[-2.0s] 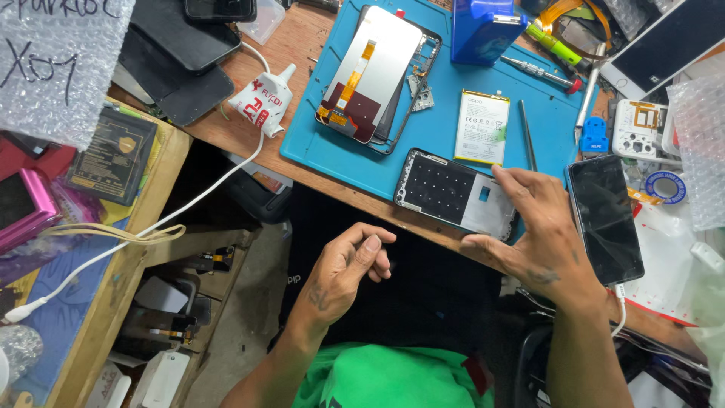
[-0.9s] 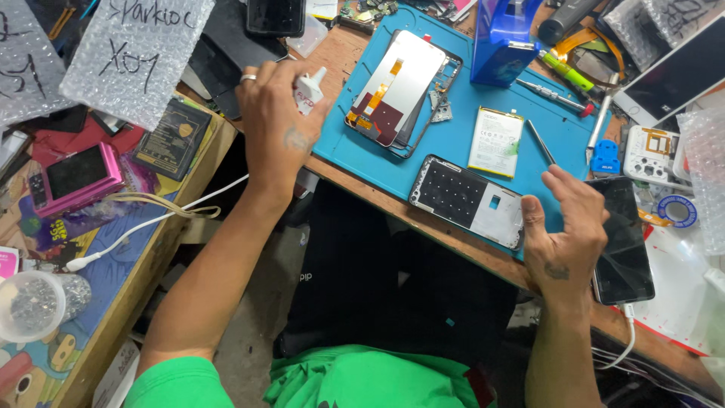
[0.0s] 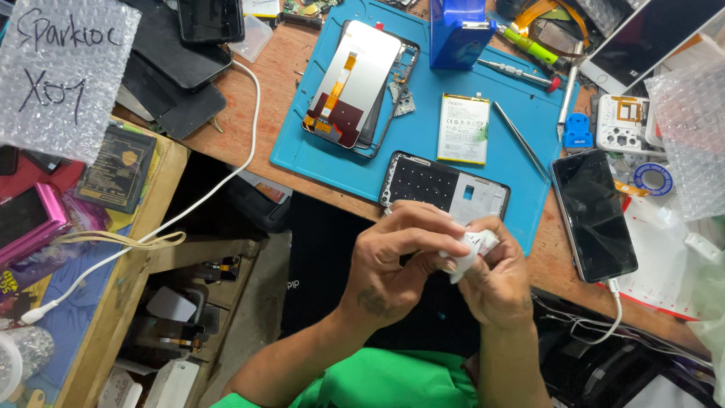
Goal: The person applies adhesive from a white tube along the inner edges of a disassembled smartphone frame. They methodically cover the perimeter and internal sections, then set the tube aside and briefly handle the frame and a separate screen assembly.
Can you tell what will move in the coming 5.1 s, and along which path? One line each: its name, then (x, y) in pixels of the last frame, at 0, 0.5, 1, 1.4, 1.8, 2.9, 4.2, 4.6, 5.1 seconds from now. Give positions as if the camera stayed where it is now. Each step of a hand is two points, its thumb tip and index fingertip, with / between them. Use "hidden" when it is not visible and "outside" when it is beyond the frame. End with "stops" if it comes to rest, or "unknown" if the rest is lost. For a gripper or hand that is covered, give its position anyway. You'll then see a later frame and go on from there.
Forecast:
white adhesive tube: (471, 249) (472, 244) (467, 248) (535, 241) (540, 240) (438, 183) (427, 182) stops
small white tube cap: (440, 221) (424, 226) (409, 232) (275, 128) (275, 102) (286, 112) stops
black and silver smartphone frame: (445, 192) (445, 192) (445, 192) (445, 192) (445, 192) (431, 199) (421, 199) stops
left hand: (457, 261)/(462, 249) (449, 258)/(452, 223) (435, 232)/(416, 232) (287, 128)/(279, 125) (280, 104)/(267, 109) (393, 216)/(375, 182) stops
right hand: (479, 261)/(471, 234) (461, 252)/(484, 235) (455, 261)/(477, 245) (517, 251)/(543, 238) (524, 251)/(550, 241) (423, 192)/(433, 168) (414, 190)/(424, 170) stops

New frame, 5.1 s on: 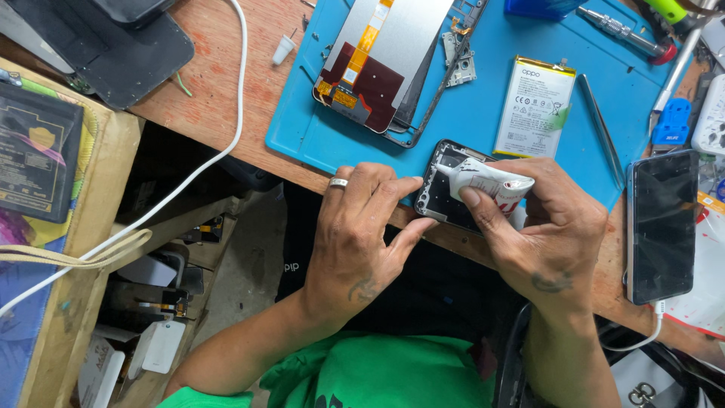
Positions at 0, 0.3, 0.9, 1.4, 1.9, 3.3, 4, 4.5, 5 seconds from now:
white adhesive tube: (488, 182) (488, 183) (488, 184) (486, 186) (484, 191) (478, 200) (476, 200) (474, 203) (472, 208)
black and silver smartphone frame: (464, 190) (465, 191) (465, 191) (465, 189) (466, 185) (484, 177) stops
right hand: (469, 191)/(488, 167) (469, 192)/(487, 169) (468, 192)/(488, 169) (465, 195)/(484, 173) (462, 200)/(482, 176) (458, 211)/(474, 188) (456, 211)/(472, 190) (454, 215)/(471, 192) (453, 219)/(465, 197)

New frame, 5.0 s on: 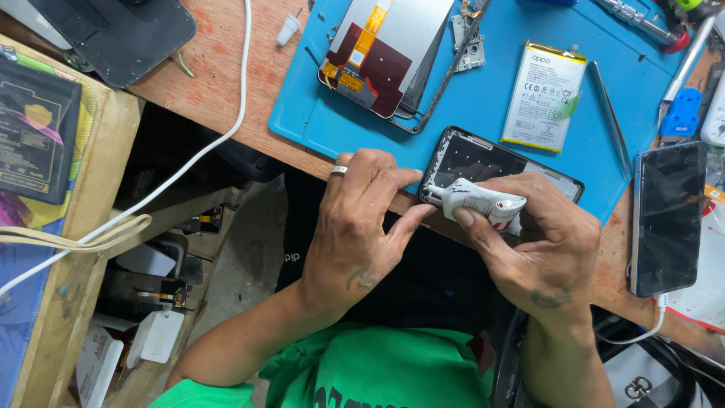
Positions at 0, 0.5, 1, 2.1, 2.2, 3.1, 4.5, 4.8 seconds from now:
white adhesive tube: (483, 202) (485, 195) (481, 202) (482, 204) (481, 206) (481, 202) (577, 210) (575, 228)
black and silver smartphone frame: (495, 172) (493, 169) (494, 172) (495, 173) (495, 173) (492, 171) (482, 191) (501, 222)
left hand: (429, 211)/(414, 174) (428, 212)/(413, 178) (429, 211)/(413, 177) (428, 212)/(413, 178) (428, 212)/(413, 178) (428, 212)/(414, 177) (469, 299)/(434, 221) (490, 300)/(445, 222)
right hand: (462, 212)/(475, 190) (464, 205)/(482, 182) (460, 210)/(478, 190) (461, 213)/(477, 192) (462, 216)/(475, 194) (459, 212)/(475, 191) (576, 227)/(568, 194) (578, 246)/(561, 208)

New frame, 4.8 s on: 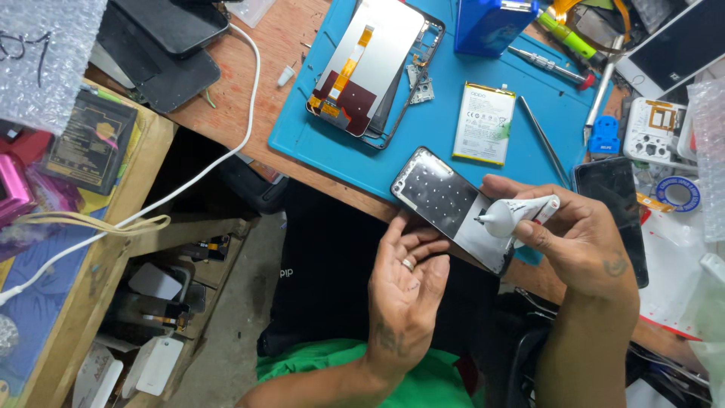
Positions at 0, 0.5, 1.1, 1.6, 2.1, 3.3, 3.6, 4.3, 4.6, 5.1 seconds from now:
white adhesive tube: (515, 213) (532, 241) (549, 268) (525, 244) (510, 234) (513, 240) stops
black and silver smartphone frame: (455, 209) (458, 222) (463, 216) (472, 275) (472, 279) (476, 281) (474, 281) stops
left hand: (444, 262)/(412, 211) (438, 222)/(458, 210) (418, 191)/(480, 173) (411, 242)/(480, 220) (426, 253)/(477, 224) (433, 252)/(482, 221) (431, 253)/(481, 222) (428, 254)/(485, 231) (425, 255)/(478, 228) (423, 254)/(479, 229)
right hand: (517, 226)/(505, 199) (543, 252)/(519, 226) (554, 286)/(541, 252) (503, 250)/(534, 238) (491, 238)/(512, 229) (493, 244)/(513, 235) (491, 248)/(512, 238) stops

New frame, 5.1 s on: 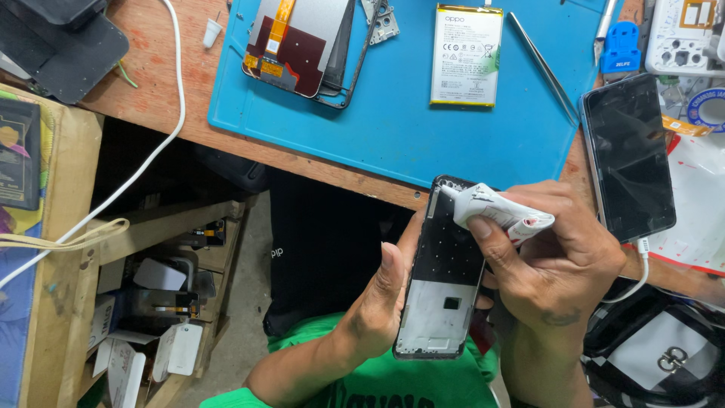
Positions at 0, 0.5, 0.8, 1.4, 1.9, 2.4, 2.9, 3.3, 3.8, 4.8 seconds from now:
white adhesive tube: (500, 212) (494, 221) (497, 215) (489, 227) (492, 224) (490, 226) (487, 230) (486, 230) (484, 234) (475, 245)
left hand: (374, 244)/(458, 196) (374, 245)/(456, 200) (374, 251)/(457, 203) (371, 245)/(452, 201) (369, 250)/(454, 203) (368, 246)/(450, 202) (366, 245)/(452, 202) (368, 248)/(455, 206) (365, 250)/(450, 206) (361, 245)/(449, 208)
right hand: (475, 220)/(498, 209) (470, 232)/(493, 218) (473, 225)/(496, 213) (462, 239)/(489, 220) (467, 235)/(491, 219) (464, 238)/(490, 223) (461, 243)/(486, 225) (461, 243)/(484, 227) (459, 245)/(482, 229) (454, 256)/(472, 233)

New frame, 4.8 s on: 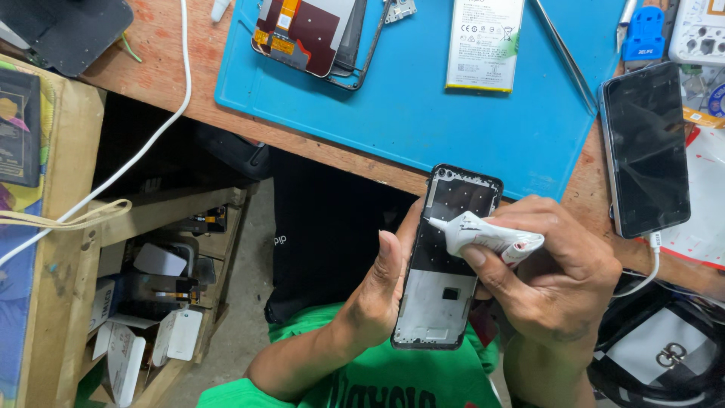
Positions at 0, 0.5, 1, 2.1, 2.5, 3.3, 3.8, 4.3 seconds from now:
white adhesive tube: (491, 237) (489, 241) (484, 248) (483, 245) (481, 246) (476, 249) (470, 256) (466, 265)
black and silver smartphone frame: (444, 260) (442, 258) (439, 258) (437, 256) (436, 256) (432, 254) stops
left hand: (374, 234)/(463, 199) (373, 234)/(465, 195) (372, 235)/(460, 196) (370, 233)/(461, 198) (368, 232)/(459, 203) (363, 229)/(456, 195) (360, 228)/(450, 191) (357, 225)/(450, 190)
right hand: (468, 248)/(488, 225) (464, 252)/(487, 227) (461, 258)/(484, 231) (457, 260)/(479, 236) (455, 260)/(477, 233) (451, 264)/(473, 240) (446, 272)/(468, 244) (444, 279)/(465, 252)

